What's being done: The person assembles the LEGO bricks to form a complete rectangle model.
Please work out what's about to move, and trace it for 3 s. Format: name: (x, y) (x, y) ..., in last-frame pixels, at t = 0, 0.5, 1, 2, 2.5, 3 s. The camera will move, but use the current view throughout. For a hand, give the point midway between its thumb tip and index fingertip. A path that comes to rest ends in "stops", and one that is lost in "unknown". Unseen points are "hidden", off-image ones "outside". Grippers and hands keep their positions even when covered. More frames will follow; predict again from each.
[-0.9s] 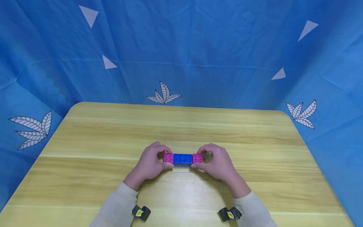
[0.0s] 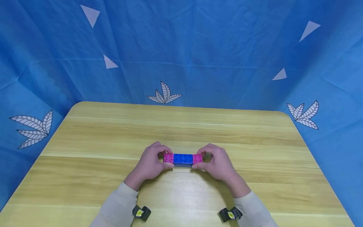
small pink brick: (197, 159) (197, 159) (197, 159) (197, 159) (197, 155) (197, 149)
blue and pink brick assembly: (183, 160) (183, 159) (183, 160) (183, 159) (183, 155) (183, 151)
left hand: (175, 159) (175, 159) (175, 159) (169, 160) (169, 152) (170, 148)
right hand: (195, 161) (195, 161) (195, 161) (201, 164) (200, 157) (200, 153)

